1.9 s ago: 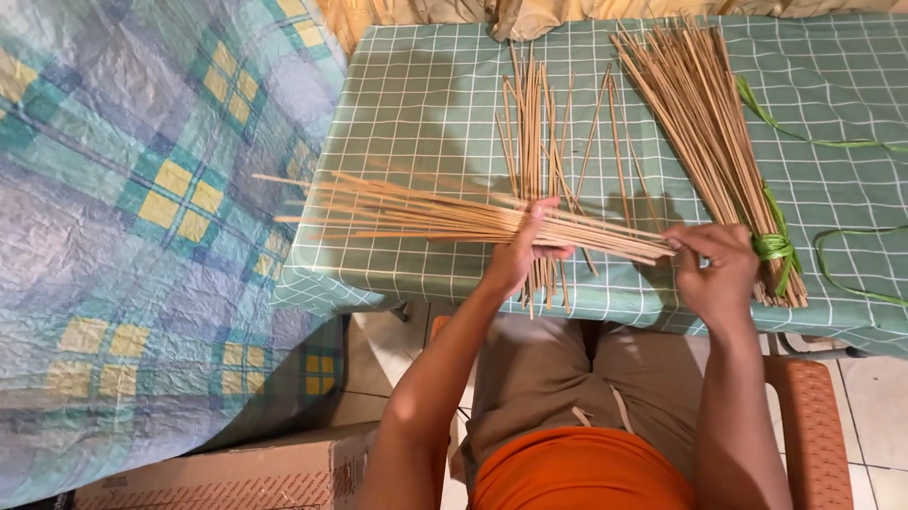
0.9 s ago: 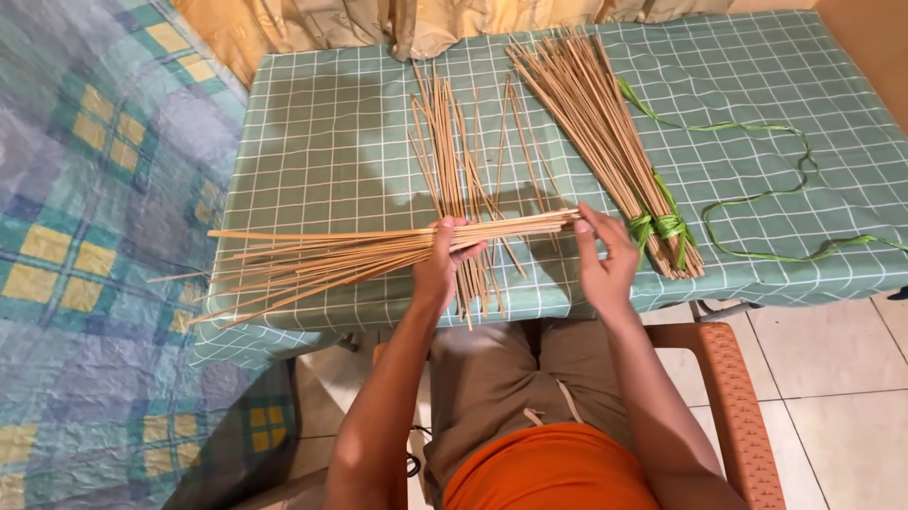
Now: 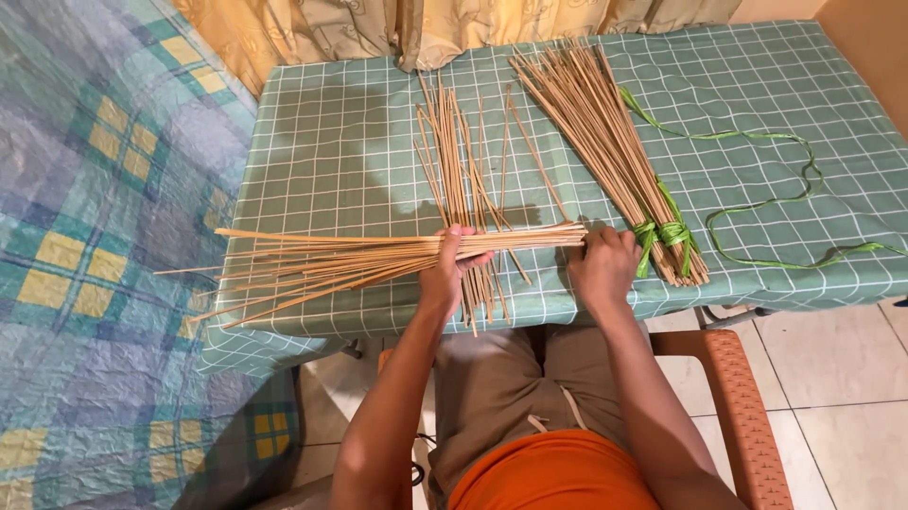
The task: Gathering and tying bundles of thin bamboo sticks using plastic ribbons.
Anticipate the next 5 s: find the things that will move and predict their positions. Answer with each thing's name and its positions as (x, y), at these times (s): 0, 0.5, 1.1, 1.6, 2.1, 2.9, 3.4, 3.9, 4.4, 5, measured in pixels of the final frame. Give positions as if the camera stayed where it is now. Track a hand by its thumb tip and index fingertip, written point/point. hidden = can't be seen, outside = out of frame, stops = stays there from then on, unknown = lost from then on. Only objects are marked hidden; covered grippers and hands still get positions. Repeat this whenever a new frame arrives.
untied bundle of bamboo sticks: (402, 252) (401, 252) (403, 252) (405, 250) (404, 250) (403, 256) (413, 282) (410, 271) (405, 264) (404, 262)
pair of thin bamboo sticks: (536, 159) (524, 183) (539, 147) (478, 231) hidden hidden hidden hidden hidden hidden
left hand: (453, 230)/(468, 236) (453, 228)/(469, 235) (468, 231)/(464, 207) (470, 232)/(474, 208) (470, 237)/(491, 236) (447, 231)/(467, 233) (479, 240)/(489, 237) (464, 235)/(482, 225) (449, 239)/(468, 225) (444, 244)/(465, 236)
right hand: (577, 248)/(585, 244) (591, 243)/(595, 244) (629, 224)/(623, 217) (588, 244)/(577, 246) (588, 251)/(569, 248) (573, 240)/(574, 235) (564, 189)/(554, 186) (590, 199)/(564, 215) (596, 198)/(552, 196) (510, 249)/(528, 243)

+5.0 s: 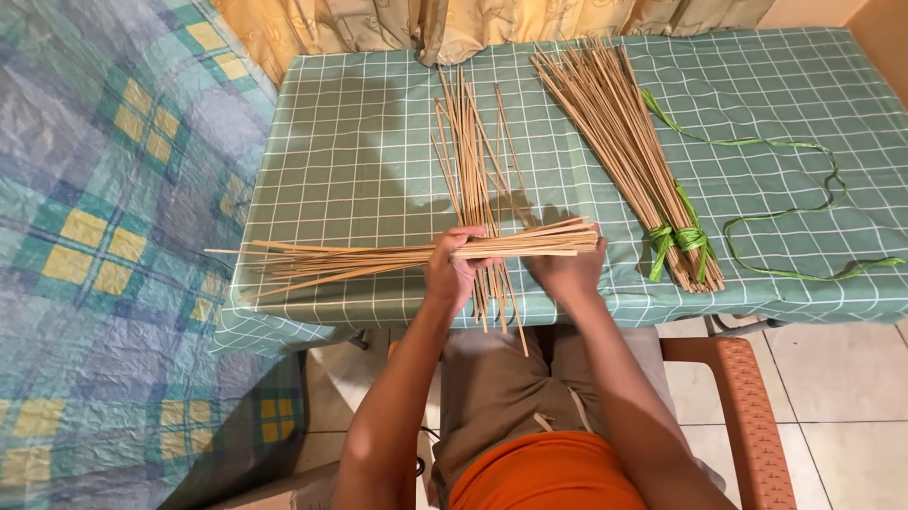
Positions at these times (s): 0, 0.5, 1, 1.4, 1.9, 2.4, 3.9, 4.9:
thin bamboo stick: (509, 149) (523, 158) (562, 173) (605, 166) (524, 174) (489, 234) hidden hidden
thin bamboo stick: hidden (521, 152) (590, 133) (666, 112) (700, 87) (537, 149) hidden hidden
left hand: (459, 238)/(480, 232) (461, 236)/(482, 232) (468, 237)/(489, 232) (477, 237)/(497, 232) (482, 236)/(500, 219) (482, 236)/(486, 207) (465, 235)/(479, 235) (494, 230)/(513, 235)
right hand: (525, 246)/(544, 241) (582, 233)/(587, 231) (634, 212)/(632, 209) (684, 197)/(683, 195) (646, 201)/(647, 201) (598, 237)/(592, 230) (596, 221)/(587, 210) (581, 211)/(574, 206)

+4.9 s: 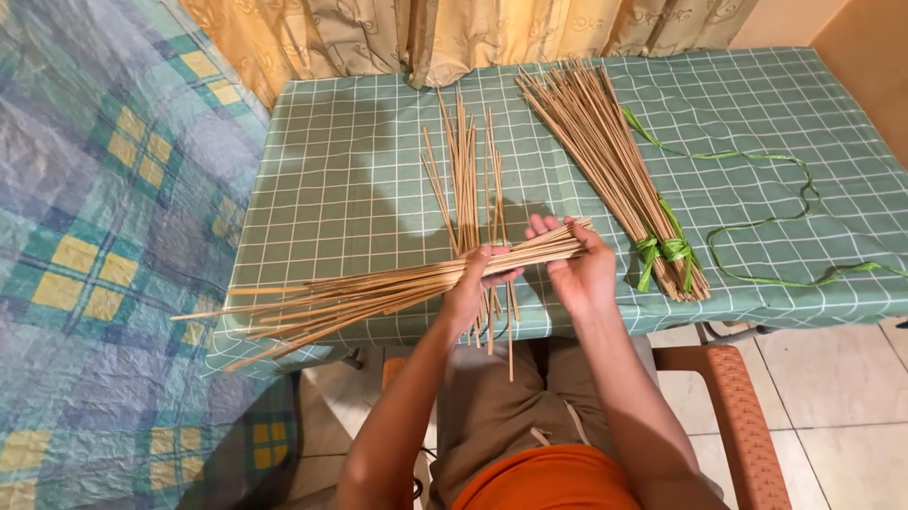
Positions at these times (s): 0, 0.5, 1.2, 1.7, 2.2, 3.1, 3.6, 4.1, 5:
untied bundle of bamboo sticks: (414, 282) (422, 278) (401, 274) (402, 273) (402, 273) (403, 276) (405, 275) (405, 273) (404, 267)
thin bamboo stick: hidden hidden hidden hidden hidden (513, 180) (555, 172) hidden hidden
left hand: (488, 246)/(508, 250) (476, 244)/(513, 256) (440, 246)/(466, 241) (438, 246)/(465, 241) (439, 247)/(464, 241) (445, 248)/(471, 244) (460, 249)/(484, 248) (464, 246)/(485, 237) (469, 243)/(498, 238)
right hand: (572, 225)/(566, 221) (615, 234)/(589, 251) (531, 323)/(538, 292) (500, 344)/(494, 302) (504, 315)/(507, 309) (560, 273)/(571, 269) (612, 250)/(620, 255) (649, 241)/(647, 226) (606, 261)/(581, 256)

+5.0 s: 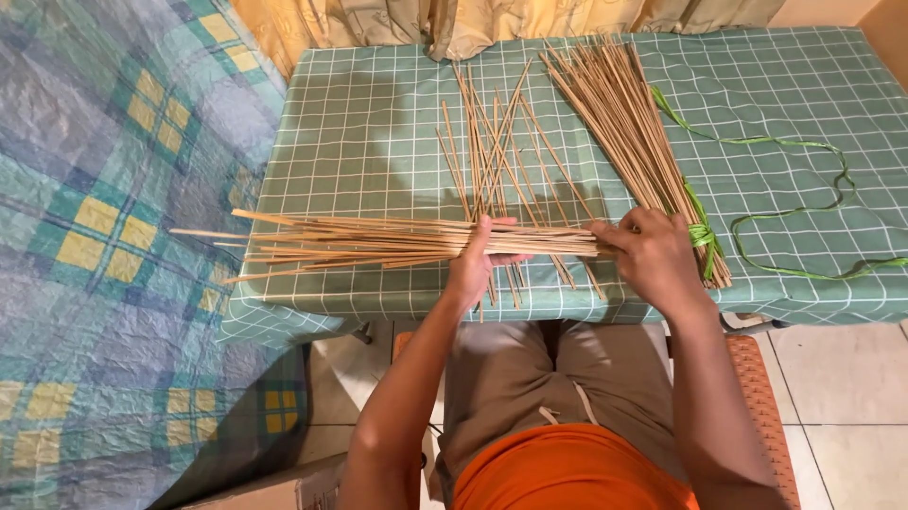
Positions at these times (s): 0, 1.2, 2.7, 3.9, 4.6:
untied bundle of bamboo sticks: (416, 241) (426, 250) (430, 249) (466, 271) (433, 267)
left hand: (483, 219)/(512, 216) (493, 226)/(514, 234) (484, 226)/(507, 236) (532, 241)/(547, 246) (515, 239)/(533, 234)
right hand: (622, 243)/(597, 237) (605, 242)/(626, 207) (599, 248)/(632, 205) (681, 211)/(631, 216) (629, 212)/(606, 212)

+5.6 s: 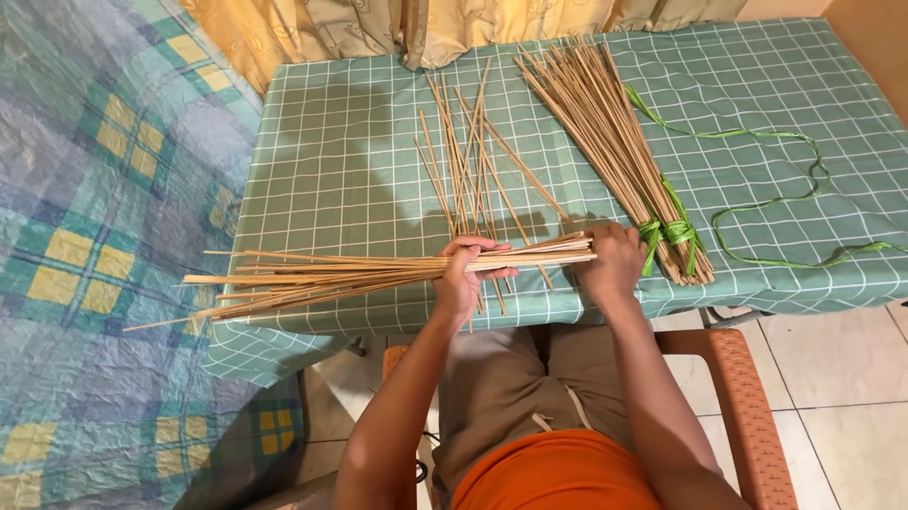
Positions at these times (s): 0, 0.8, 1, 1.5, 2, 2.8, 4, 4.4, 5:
thin bamboo stick: (522, 167) (504, 222) hidden hidden hidden hidden hidden hidden hidden
pair of thin bamboo sticks: hidden (527, 172) (527, 172) (527, 172) (527, 172) (531, 173) (514, 176) (486, 233) hidden
left hand: (478, 248)/(493, 244) (486, 243)/(490, 208) (485, 235)/(498, 247) (450, 230)/(455, 242) (450, 232)/(456, 243) (455, 229)/(458, 242) (475, 237)/(473, 204) (485, 240)/(490, 220) (456, 232)/(477, 234)
right hand: (577, 256)/(588, 240) (608, 235)/(591, 229) (564, 248)/(547, 250) (602, 226)/(617, 193) (598, 240)/(581, 207) (585, 240)/(589, 244) (588, 235)/(578, 227) (603, 240)/(587, 238) (613, 219)/(632, 203)

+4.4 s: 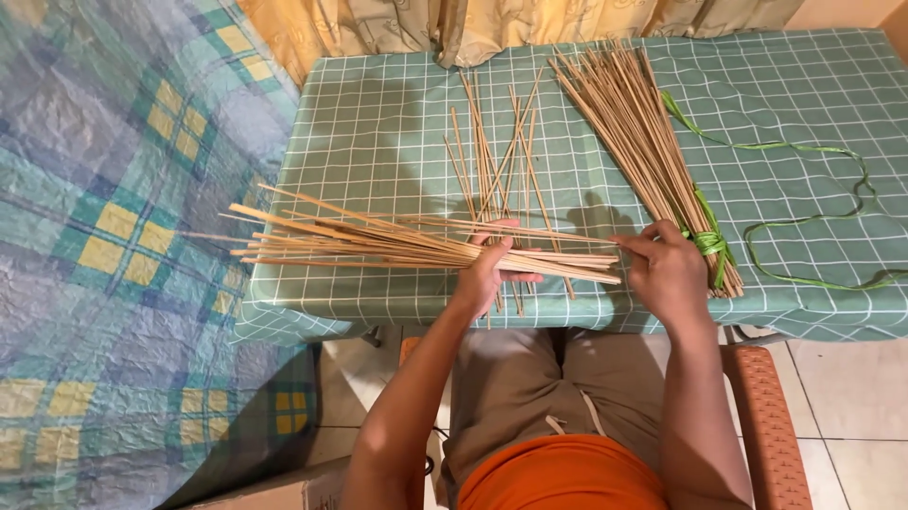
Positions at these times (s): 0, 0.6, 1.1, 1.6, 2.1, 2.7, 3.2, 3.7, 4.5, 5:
untied bundle of bamboo sticks: (428, 251) (419, 252) (417, 254) (415, 254) (415, 251) (414, 252) (415, 251) (417, 250) (402, 254) (405, 252)
thin bamboo stick: (541, 205) (541, 205) (541, 205) (541, 205) (541, 205) (606, 162) (591, 169) hidden hidden hidden
left hand: (510, 238)/(516, 218) (481, 228)/(501, 231) (489, 232)/(505, 235) (487, 230)/(504, 233) (484, 227)/(502, 232) (484, 230)/(503, 236) (485, 228)/(504, 228) (498, 233)/(517, 244) (466, 221)/(483, 229) (466, 221)/(481, 229)
right hand: (630, 246)/(614, 243) (642, 226)/(664, 211) (619, 248)/(616, 209) (636, 249)/(647, 211) (575, 259)/(595, 259) (672, 241)/(674, 236) (658, 235)/(657, 225) (619, 247)/(602, 244) (615, 236)/(614, 215) (522, 278)/(529, 252)

